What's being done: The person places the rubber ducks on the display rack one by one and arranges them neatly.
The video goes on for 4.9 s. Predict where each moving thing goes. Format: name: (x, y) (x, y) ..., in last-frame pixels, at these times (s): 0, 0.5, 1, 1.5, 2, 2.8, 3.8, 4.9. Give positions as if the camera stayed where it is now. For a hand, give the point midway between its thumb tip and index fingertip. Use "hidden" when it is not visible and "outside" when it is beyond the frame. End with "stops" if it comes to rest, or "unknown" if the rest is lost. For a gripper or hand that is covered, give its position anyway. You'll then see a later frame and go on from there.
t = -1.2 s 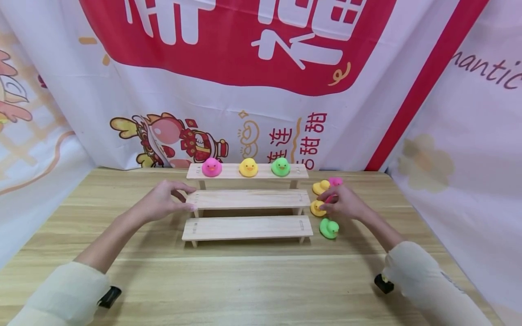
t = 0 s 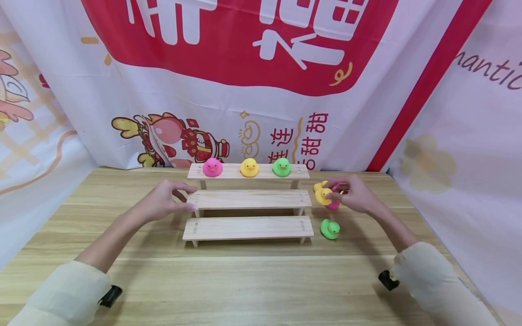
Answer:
yellow rubber duck: (324, 197) (321, 195) (309, 195) (298, 196) (286, 196) (267, 199) (239, 203) (217, 197)
right hand: (320, 193) (318, 191) (307, 193) (296, 193) (285, 194) (265, 197) (236, 201) (211, 194)

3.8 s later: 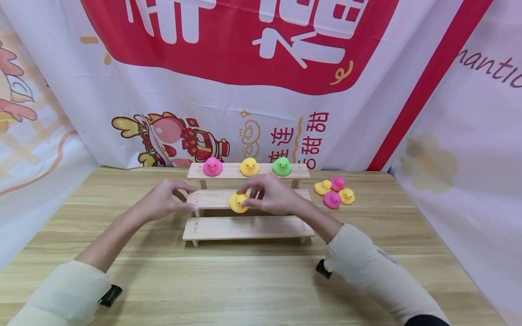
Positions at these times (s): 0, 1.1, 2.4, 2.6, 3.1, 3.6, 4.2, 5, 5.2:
yellow rubber duck: (239, 203) (217, 197) stops
right hand: (236, 200) (211, 193) (205, 192) (205, 191) (212, 191) (234, 194) (268, 191) (306, 192) (308, 196)

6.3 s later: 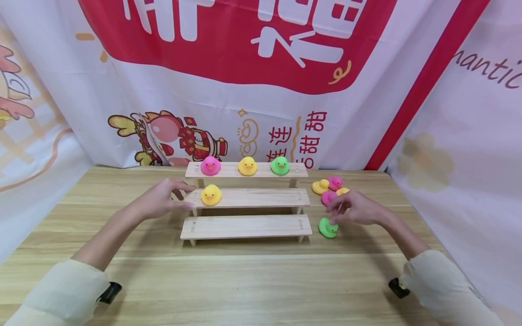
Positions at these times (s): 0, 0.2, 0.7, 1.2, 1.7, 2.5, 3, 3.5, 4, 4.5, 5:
green rubber duck: (328, 228) (328, 228) (328, 228) (327, 225) (324, 214) (322, 208) (319, 207) (309, 206) (299, 206) (288, 206) (277, 203)
right hand: (324, 218) (324, 223) (324, 226) (323, 223) (320, 213) (320, 207) (316, 207) (307, 206) (297, 205) (285, 205) (274, 203)

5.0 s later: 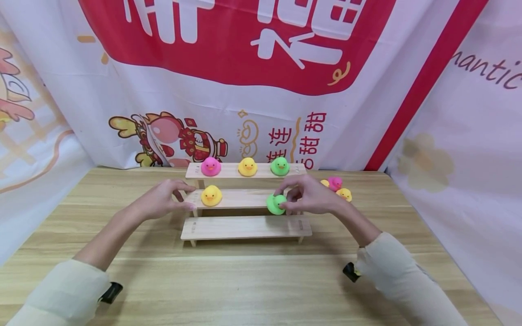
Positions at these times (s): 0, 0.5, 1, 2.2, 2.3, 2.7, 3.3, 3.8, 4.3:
green rubber duck: (277, 204) (268, 203) (255, 201) (248, 197) stops
right hand: (274, 203) (265, 202) (251, 201) (241, 194) (241, 194) (242, 193) (242, 192) (247, 191) (261, 190)

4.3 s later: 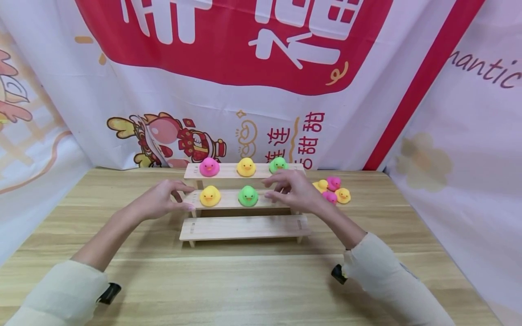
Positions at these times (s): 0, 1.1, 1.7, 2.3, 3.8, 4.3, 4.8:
pink rubber duck: (329, 197) (329, 197) (329, 197) (328, 199) (317, 193) (310, 196) (299, 197)
right hand: (260, 190) (293, 193) (316, 189) (324, 192) (310, 189) (303, 192) (292, 192)

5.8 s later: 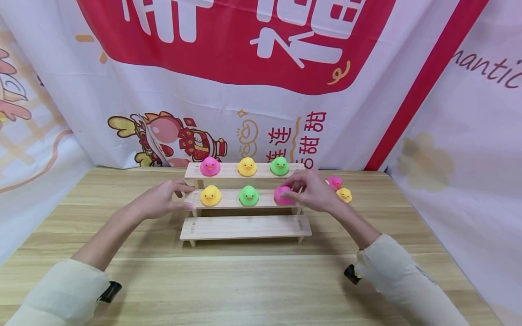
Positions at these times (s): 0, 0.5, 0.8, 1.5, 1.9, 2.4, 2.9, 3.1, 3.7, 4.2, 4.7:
yellow rubber duck: (344, 195) (344, 195) (344, 195) (344, 195) (344, 195) (344, 195) (344, 195) (344, 195) (343, 196) (338, 197) (330, 199)
right hand: (277, 193) (276, 193) (275, 192) (279, 190) (295, 188) (317, 186) (329, 187) (335, 189) (339, 193) (334, 194) (325, 196)

